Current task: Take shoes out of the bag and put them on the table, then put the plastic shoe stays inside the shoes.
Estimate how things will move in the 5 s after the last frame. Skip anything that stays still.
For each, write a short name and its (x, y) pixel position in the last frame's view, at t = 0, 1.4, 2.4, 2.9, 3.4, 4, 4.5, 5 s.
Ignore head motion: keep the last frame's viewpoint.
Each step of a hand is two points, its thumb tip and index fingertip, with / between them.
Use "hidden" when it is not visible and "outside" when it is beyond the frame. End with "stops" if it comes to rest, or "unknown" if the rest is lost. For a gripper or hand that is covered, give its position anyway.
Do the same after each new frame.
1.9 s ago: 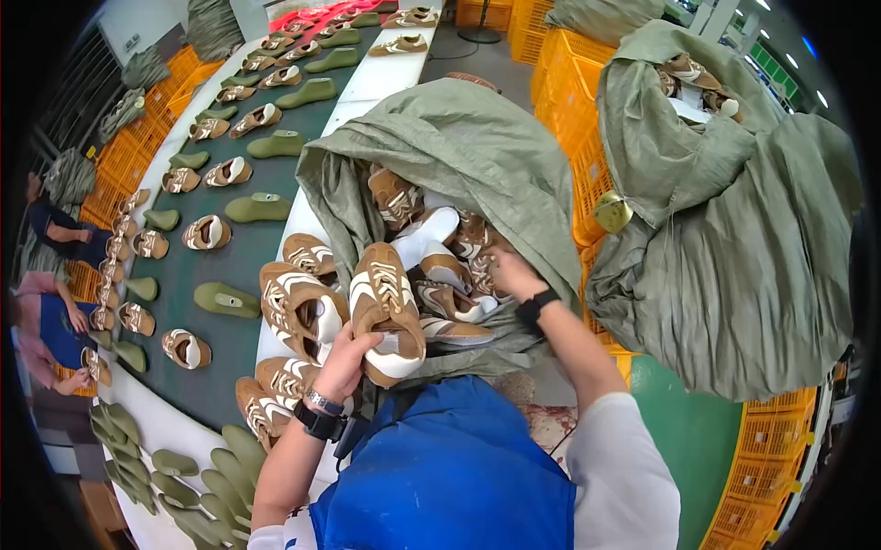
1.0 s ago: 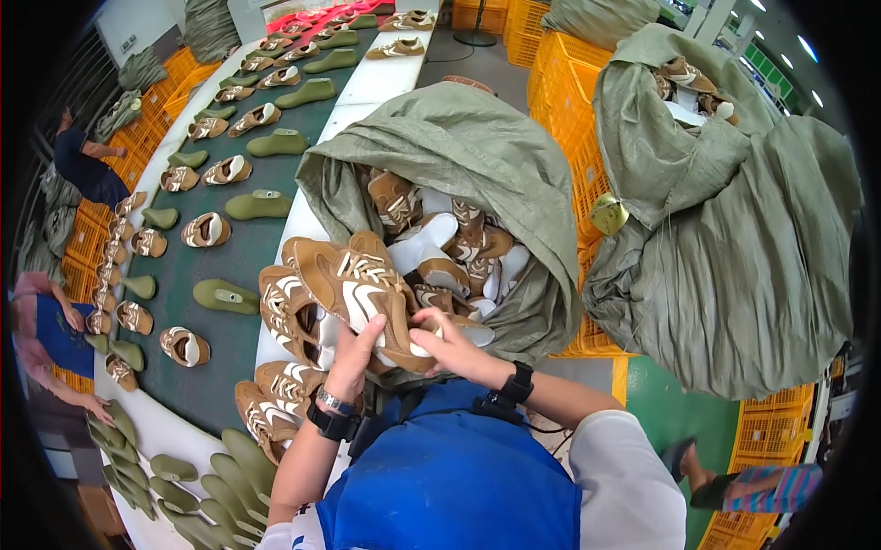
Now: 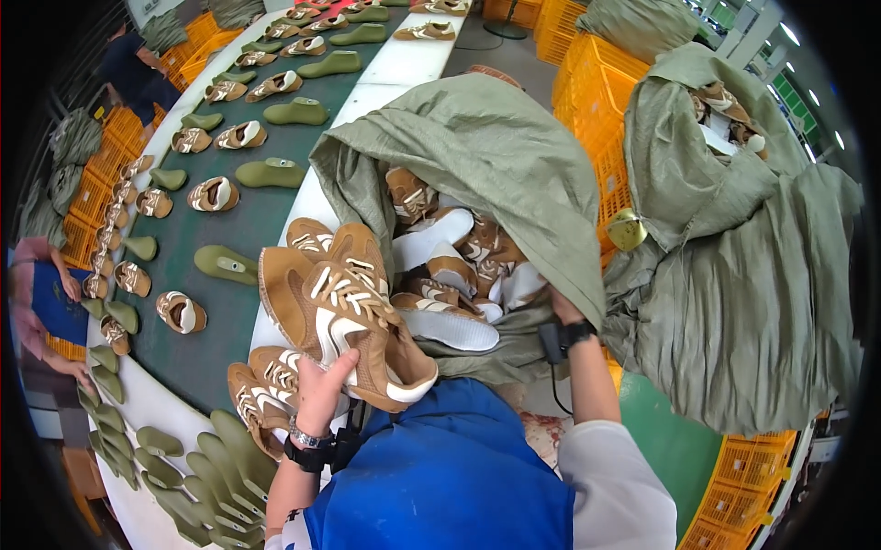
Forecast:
bunch of brown sneakers: (347, 316) (256, 309) (280, 338) (283, 336) (255, 364) (261, 373) (269, 358) (251, 384)
brown sneaker with white stripes: (520, 286) (437, 295) (437, 295) (437, 295) (437, 295) (437, 295) hidden hidden
brown sneaker with white stripes: hidden hidden (482, 228) (455, 280) (398, 288) stops
brown sneaker with white stripes: hidden hidden hidden hidden (412, 189) (414, 219) (344, 338) (407, 326)
left hand: (354, 358)/(342, 330) (225, 342)/(244, 319) (262, 370)/(264, 342) (261, 370)/(268, 340) (243, 407)/(242, 378) (256, 411)/(250, 379) (278, 395)/(263, 359) (258, 422)/(233, 382)
right hand: (549, 276)/(552, 260) (496, 300)/(490, 262) (485, 209)/(503, 185) (523, 287)/(515, 263) (446, 160)/(442, 155) (429, 228)/(435, 217) (433, 406)/(454, 372) (459, 266)/(457, 257)

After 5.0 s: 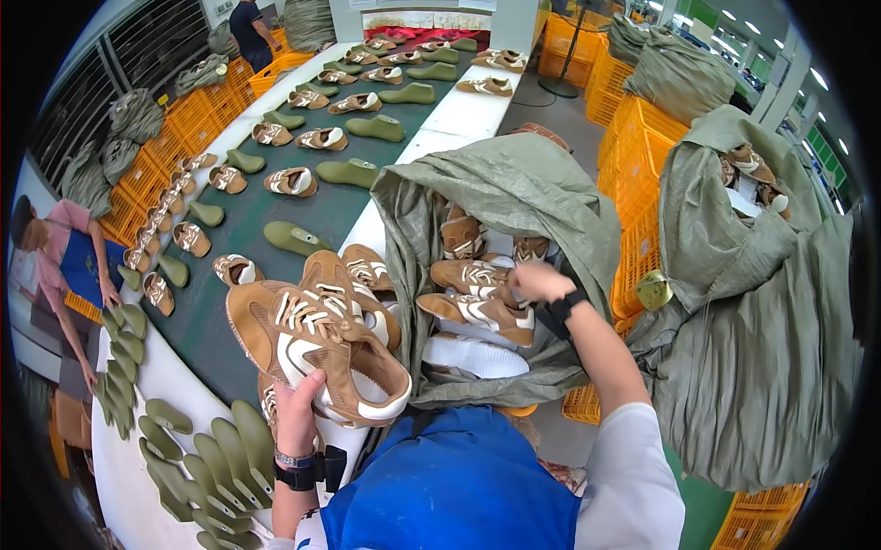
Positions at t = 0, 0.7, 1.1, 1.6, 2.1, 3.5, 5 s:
bunch of brown sneakers: (319, 341) (328, 348) (330, 357) (337, 347) (342, 337) (319, 322) (195, 519)
brown sneaker with white stripes: (478, 316) (449, 356) stops
brown sneaker with white stripes: hidden (466, 219) (490, 212) (506, 226) (479, 253) (450, 359) (267, 429)
left hand: (317, 374)/(298, 337) (331, 384)/(314, 353) (333, 394)/(315, 364) (333, 380)/(322, 347) (337, 371)/(332, 337) (280, 347)/(303, 316) outside/(190, 533)
right hand: (515, 291)/(514, 284) (475, 181)/(465, 150) (503, 181)/(509, 171) (548, 221)/(530, 213) (536, 260)/(504, 228) (455, 363)/(435, 378) (240, 503)/(203, 458)

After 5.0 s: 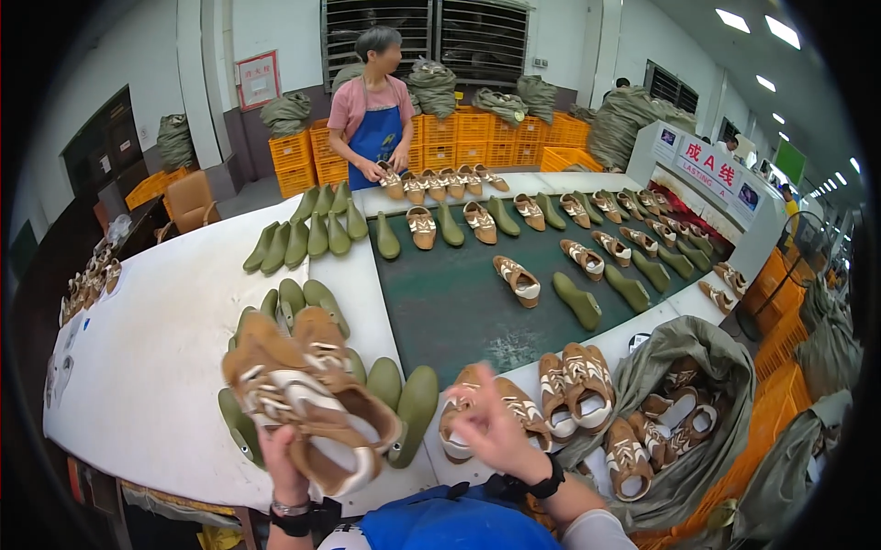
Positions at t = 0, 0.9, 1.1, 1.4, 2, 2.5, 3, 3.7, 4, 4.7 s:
bunch of brown sneakers: (310, 396) (215, 404) (209, 410) (222, 404) (206, 398) (217, 403) (210, 412) (252, 384) (240, 396) (240, 394)
green plastic shoe last: (414, 412) (414, 412) (408, 409) (408, 402) (497, 319) (505, 310) stops
green plastic shoe last: (384, 389) (384, 389) (384, 389) (384, 389) (384, 389) (380, 388) (423, 321) (429, 321) (429, 321) (420, 308)
brown sneaker with white stripes: (520, 411) (520, 411) (520, 411) (520, 411) (520, 411) (520, 411) (520, 411) (520, 420) (489, 317) (455, 278)
left hand: (288, 431)/(273, 395) (190, 434)/(201, 418) (192, 446)/(193, 432) (201, 435)/(197, 422) (197, 433)/(182, 425) (211, 440)/(194, 428) (188, 446)/(187, 434) (223, 408)/(223, 397) (203, 419)/(211, 408) (217, 423)/(231, 409)
right hand: (448, 440)/(455, 378) (389, 462)/(382, 440) (395, 443)/(400, 418) (416, 420)/(419, 405) (514, 345)/(505, 337) (364, 447)/(363, 441) (432, 354)/(430, 354) (525, 475)/(531, 461) (493, 360)/(498, 348) (439, 344)/(434, 329)

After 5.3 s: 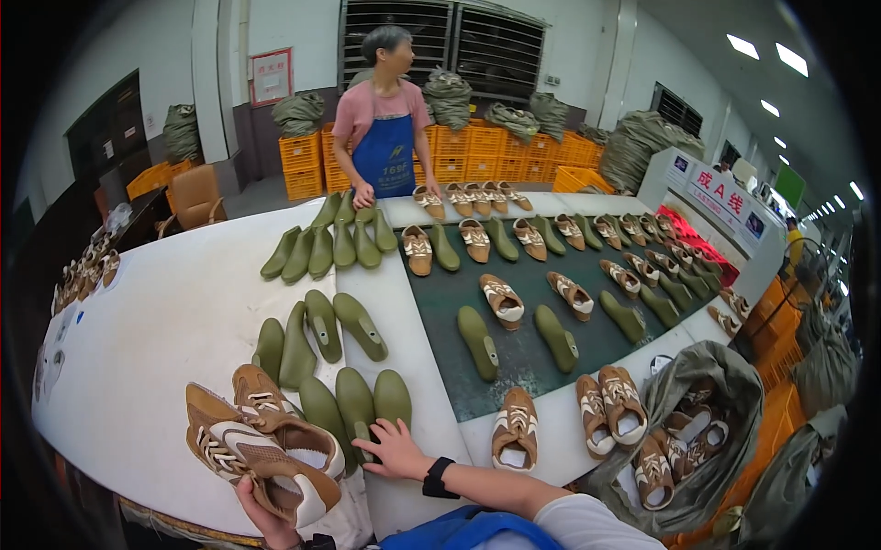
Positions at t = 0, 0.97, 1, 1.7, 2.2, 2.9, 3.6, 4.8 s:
bunch of brown sneakers: (264, 447) (263, 456) (264, 457) (241, 475) (247, 472) (251, 469) (259, 439) (350, 255)
left hand: (241, 476)/(254, 459) (236, 489)/(249, 471) (235, 488)/(248, 471) (222, 501)/(232, 482) (228, 499)/(238, 481) (228, 499)/(239, 481) (269, 480)/(234, 458) (320, 310)/(324, 287)

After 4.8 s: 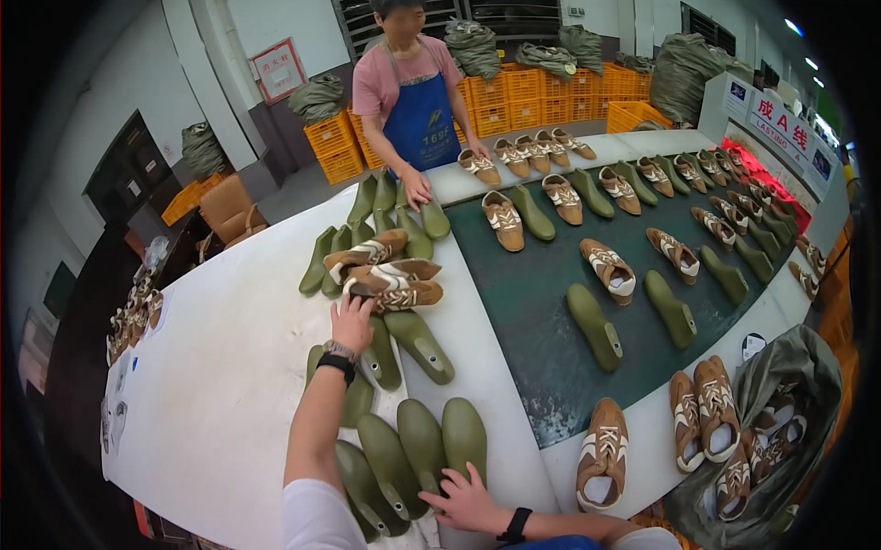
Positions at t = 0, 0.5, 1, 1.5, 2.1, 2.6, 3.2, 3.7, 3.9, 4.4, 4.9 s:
brown sneaker with white stripes: (602, 454) (602, 454) (602, 454) (598, 438) (533, 369) (559, 358) (586, 302) stops
green plastic shoe last: (464, 439) (462, 441) (484, 464) (482, 459) (482, 459) (482, 459) (478, 457) (527, 388) (542, 369) (571, 358) (571, 358)
left hand: (366, 331)/(366, 304) (416, 482)/(390, 459) (431, 480)/(407, 471) (425, 477)/(402, 472) (431, 486)/(411, 486) unknown
right hand: (437, 514)/(421, 495) (468, 490)/(461, 461) (520, 508)/(516, 481) (598, 492)/(600, 478) (600, 363)/(579, 364) (576, 372)/(581, 368) (486, 497)/(484, 458) (544, 400)/(546, 377) (561, 403)/(570, 372) (705, 445)/(712, 429) (710, 457)/(711, 443)

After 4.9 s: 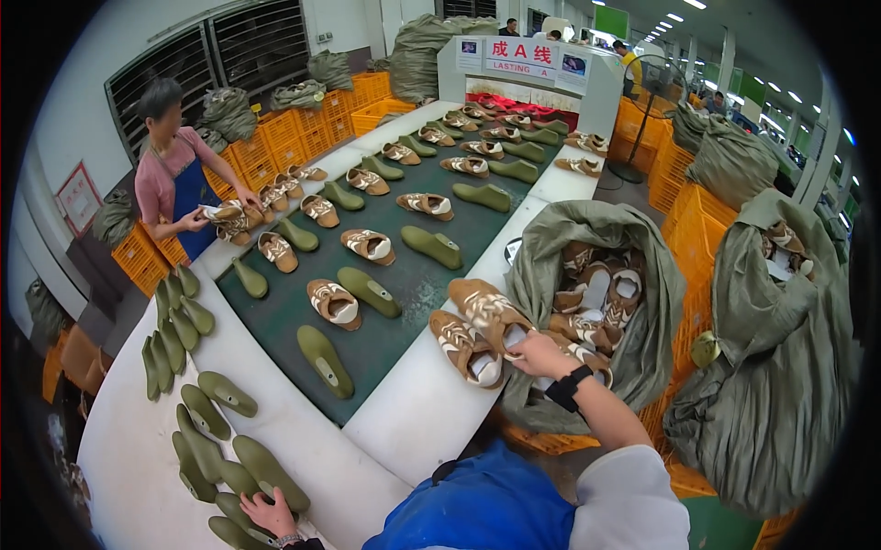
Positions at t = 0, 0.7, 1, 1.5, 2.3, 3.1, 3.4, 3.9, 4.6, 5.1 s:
green plastic shoe last: (325, 360) (325, 360) (325, 360) (325, 360) (325, 360) (325, 360) (341, 333) stops
brown sneaker with white stripes: (493, 316) (426, 380) (403, 416) (372, 419) (369, 417) (285, 332) stops
pair of green plastic shoe lasts: (259, 477) (259, 477) (259, 477) hidden hidden (335, 462) (333, 460) (330, 460) (348, 453) (348, 453)
left hand: (275, 493)/(264, 499) (333, 353)/(344, 351) (330, 425)/(333, 424) (275, 484)/(250, 485) (322, 502)/(307, 504) (370, 491)/(350, 497) (366, 490)/(347, 496) (359, 482)/(339, 487) (258, 521)/(250, 534) (292, 525)/(269, 530)
right hand: (518, 361)/(511, 349) (498, 353)/(464, 365) (444, 402)/(424, 399) (419, 442)/(414, 437) (412, 439)/(402, 433) (315, 351)/(300, 335) (351, 362)/(339, 335) (362, 403)/(345, 384) (401, 433)/(388, 417) (602, 368)/(597, 357)

